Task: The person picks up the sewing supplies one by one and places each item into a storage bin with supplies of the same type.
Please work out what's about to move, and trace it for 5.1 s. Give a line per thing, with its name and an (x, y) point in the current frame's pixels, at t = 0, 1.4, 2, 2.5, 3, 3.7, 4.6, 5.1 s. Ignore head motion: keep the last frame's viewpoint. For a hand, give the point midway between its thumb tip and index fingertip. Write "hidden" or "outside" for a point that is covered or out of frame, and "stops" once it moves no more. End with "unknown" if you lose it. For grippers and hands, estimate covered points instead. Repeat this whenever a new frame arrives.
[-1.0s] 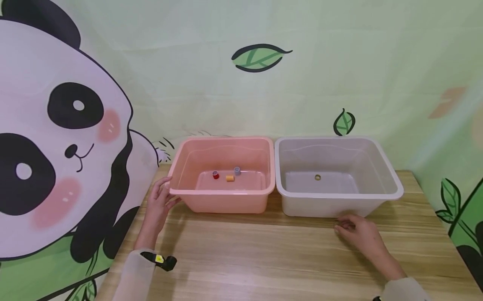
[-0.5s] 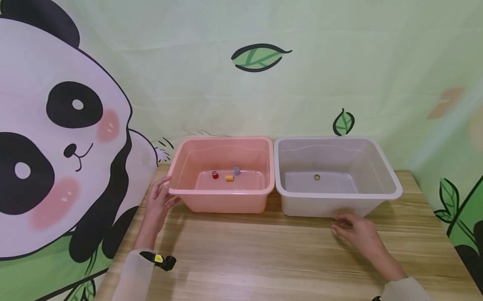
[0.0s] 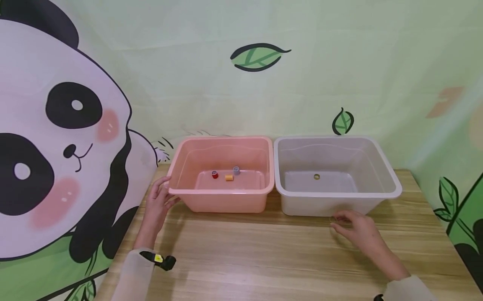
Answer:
brass thimble ring: hidden (332, 214) (332, 210) (330, 203) (331, 198) (332, 188) (334, 169) (335, 156)
right hand: (323, 215) (322, 211) (322, 207) (320, 201) (321, 196) (321, 187) (324, 169) (324, 157)

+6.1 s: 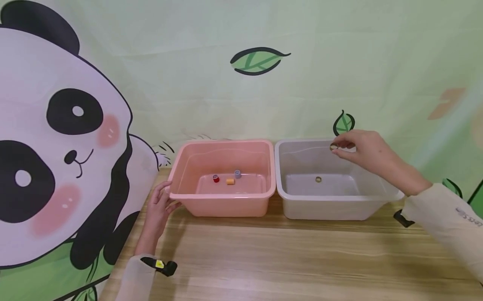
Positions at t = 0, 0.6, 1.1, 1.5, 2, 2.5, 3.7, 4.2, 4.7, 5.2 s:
brass thimble ring: (334, 148) (337, 142) (335, 143) (331, 137) (329, 130) (337, 132) (328, 136) (330, 139) (334, 142) (331, 147)
right hand: (322, 150) (326, 145) (327, 142) (327, 138) (326, 137) (330, 136) (325, 140) (325, 142) (326, 146) (325, 150)

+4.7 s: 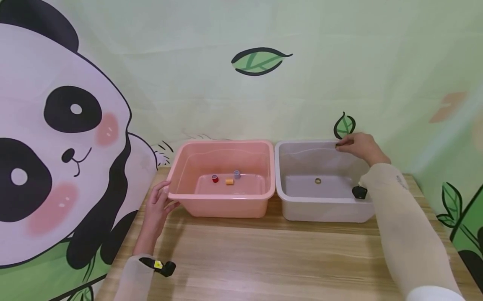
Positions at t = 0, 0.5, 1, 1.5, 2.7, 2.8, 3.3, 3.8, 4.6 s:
brass thimble ring: (337, 146) (334, 151) (333, 153) (351, 187) (351, 187) (351, 187) (351, 187) (351, 187) hidden
right hand: (327, 148) (325, 152) (325, 153) (324, 155) (332, 151) (331, 151) (325, 153) (327, 158) (319, 181)

